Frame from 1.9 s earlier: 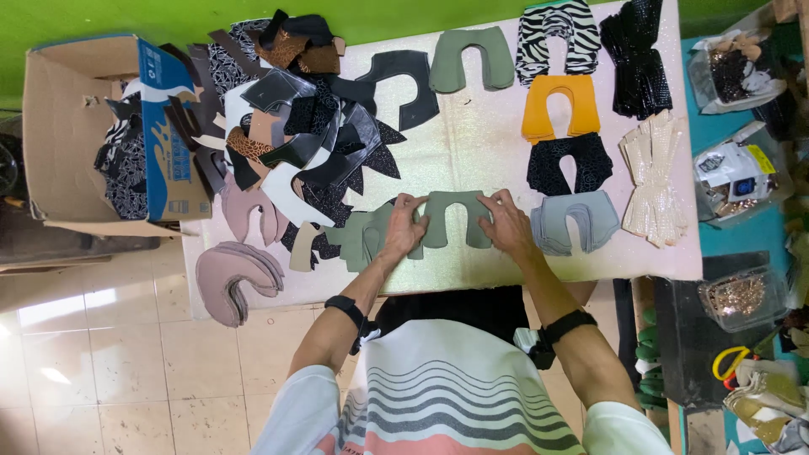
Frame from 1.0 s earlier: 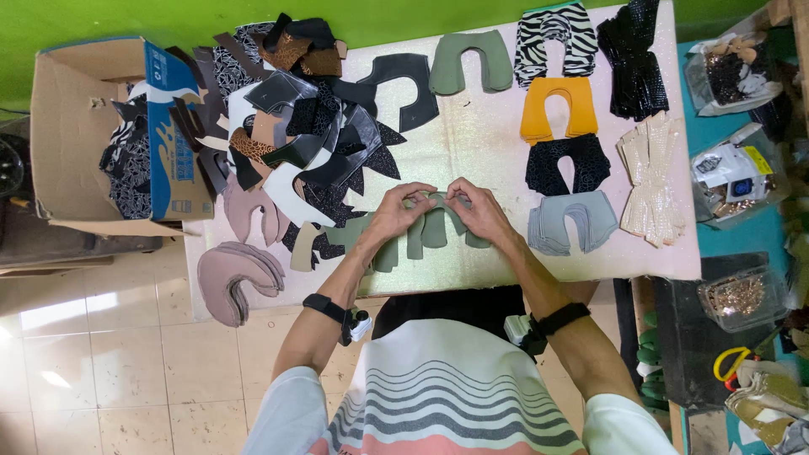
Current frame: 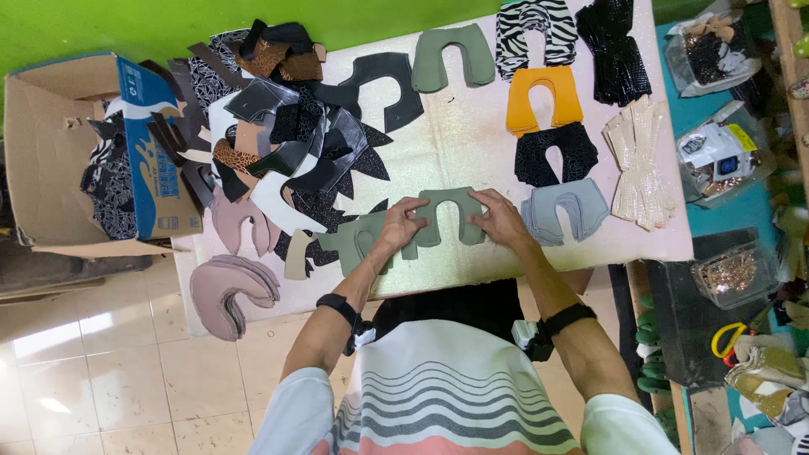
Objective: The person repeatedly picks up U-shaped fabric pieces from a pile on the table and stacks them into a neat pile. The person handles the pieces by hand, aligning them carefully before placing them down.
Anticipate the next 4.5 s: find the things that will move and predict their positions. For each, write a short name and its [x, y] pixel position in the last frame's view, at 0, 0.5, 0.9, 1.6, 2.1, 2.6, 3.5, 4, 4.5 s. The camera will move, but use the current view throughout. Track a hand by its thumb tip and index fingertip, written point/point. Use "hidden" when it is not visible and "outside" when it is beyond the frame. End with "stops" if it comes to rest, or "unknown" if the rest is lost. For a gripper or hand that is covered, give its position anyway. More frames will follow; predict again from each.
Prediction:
stack of green U-shaped fabric pieces: [450, 198] [450, 198] [448, 199] [450, 193] [447, 139] [448, 152] stops
green U-shaped fabric piece: hidden hidden hidden [385, 225] [385, 225] [385, 225] [387, 225] [399, 231] [444, 197]
left hand: [430, 224]/[429, 203] [437, 223]/[428, 205] [429, 210]/[424, 191] [428, 208]/[425, 199] [423, 156]/[417, 126] [438, 178]/[431, 147] [391, 225]/[386, 202] [401, 225]/[401, 219] [424, 214]/[424, 192]
right hand: [469, 221]/[469, 191] [464, 223]/[469, 192] [463, 207]/[475, 195] [463, 201]/[470, 190] [466, 137]/[467, 122] [441, 176]/[443, 148] [436, 197]/[435, 178] [420, 238]/[415, 214] [462, 189]/[465, 178]

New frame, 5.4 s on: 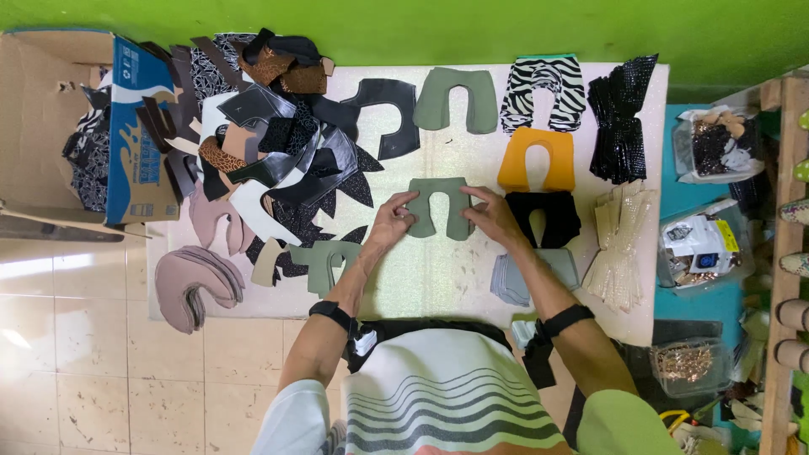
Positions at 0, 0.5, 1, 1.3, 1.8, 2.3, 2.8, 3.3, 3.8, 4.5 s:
green U-shaped fabric piece: [336, 250] [336, 250] [336, 250] [328, 256] [330, 257] [402, 232] [435, 204] [437, 187] [437, 188] [434, 181]
left hand: [417, 218]/[419, 195] [413, 219]/[418, 188] [370, 228]/[378, 211] [338, 250]/[341, 233] [338, 250]/[343, 241] [400, 233]/[400, 227] [416, 211]/[415, 202] [412, 208]/[414, 192] [411, 208]/[416, 191] [345, 239]/[350, 227]
right hand: [464, 214]/[461, 191] [464, 212]/[459, 185] [456, 207]/[455, 176] [436, 208]/[436, 184] [416, 223]/[413, 207] [409, 227]/[404, 216] [459, 217]/[447, 199] [460, 205]/[458, 186] [460, 210]/[462, 184] [439, 209]/[438, 183]

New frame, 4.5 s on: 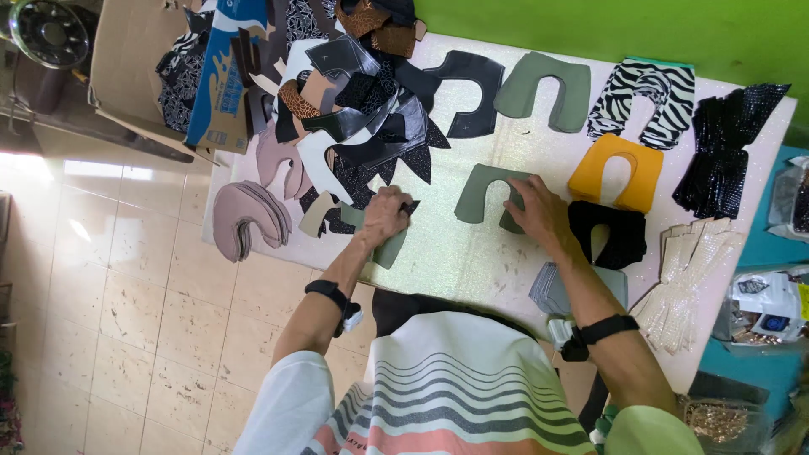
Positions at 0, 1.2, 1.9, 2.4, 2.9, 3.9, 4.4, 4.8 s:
green U-shaped fabric piece: [384, 230] [503, 202] [512, 183] [512, 182] [507, 181] [507, 181] [507, 181] hidden
green U-shaped fabric piece: hidden [386, 224] [386, 224] [386, 224] [386, 224] [442, 228] [479, 210] [509, 187]
left hand: [402, 213]/[409, 202] [478, 202]/[479, 184] [483, 199]/[489, 184] [484, 200]/[487, 180] [427, 207]/[431, 198] [445, 224]/[446, 220] [459, 217]/[465, 205] [479, 207]/[482, 184]
right hand: [506, 206]/[512, 180] [519, 204]/[527, 205] [527, 203]/[531, 185] [522, 207]/[531, 183] [518, 200]/[528, 175] [451, 246]/[457, 215] [503, 212]/[501, 210] [533, 193]/[530, 186]

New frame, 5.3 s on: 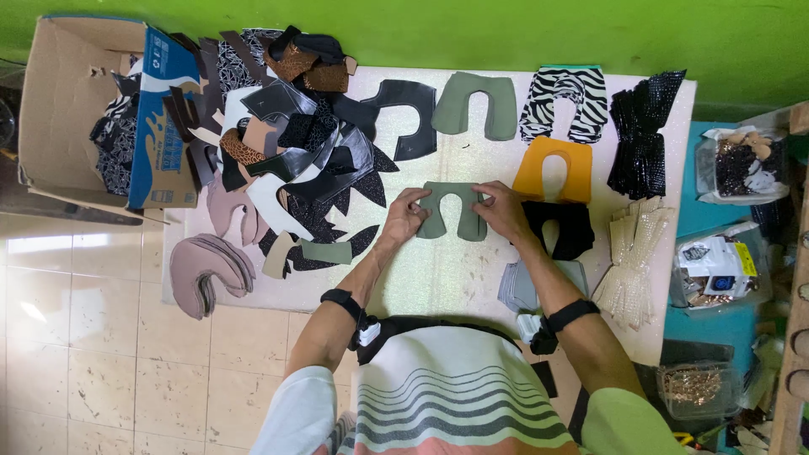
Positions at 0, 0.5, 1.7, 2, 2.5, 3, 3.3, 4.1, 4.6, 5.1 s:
green U-shaped fabric piece with beige underside: [324, 252] [324, 252] [423, 222] [446, 207] [450, 197] [449, 200] [448, 201] [451, 205] [451, 205] hidden
left hand: [429, 215]/[431, 194] [395, 219]/[397, 201] [398, 223]/[408, 223] [421, 211]/[424, 197] [428, 218]/[430, 197] [426, 222]/[428, 199] [424, 225]/[422, 194] [446, 241]/[441, 204] [430, 207]/[411, 185] [434, 209]/[424, 195]
right hand: [472, 207]/[472, 189] [466, 211]/[465, 185] [434, 227]/[432, 220] [465, 213]/[466, 192] [468, 221]/[463, 202] [465, 225]/[466, 202] [467, 225]/[470, 199] [449, 245]/[457, 214] [465, 211]/[484, 189] [463, 209]/[477, 204]

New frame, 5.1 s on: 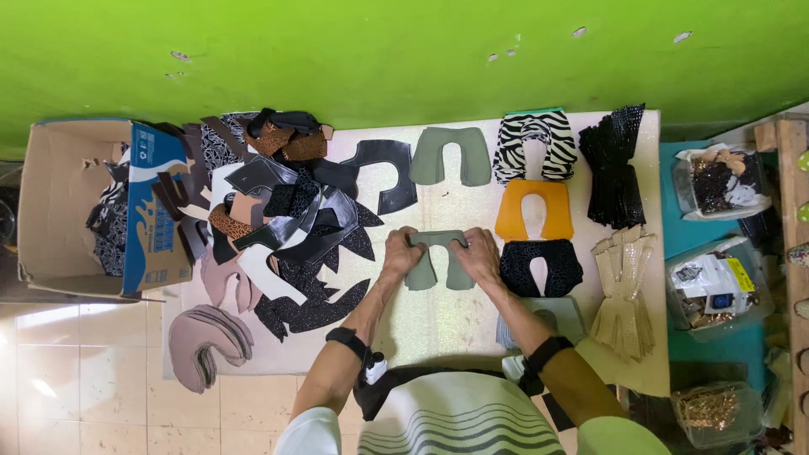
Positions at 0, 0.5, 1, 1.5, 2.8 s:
stack of green U-shaped fabric pieces: [437, 241] [435, 248] [438, 247] [440, 235] [447, 201]
left hand: [424, 247]/[413, 234] [423, 259]/[421, 239] [441, 260]/[435, 246] [433, 236]/[423, 211] [419, 235]/[428, 206]
right hand: [453, 245]/[466, 238] [455, 255]/[457, 241] [453, 257]/[455, 241] [459, 238]/[459, 235] [471, 233]/[458, 219]

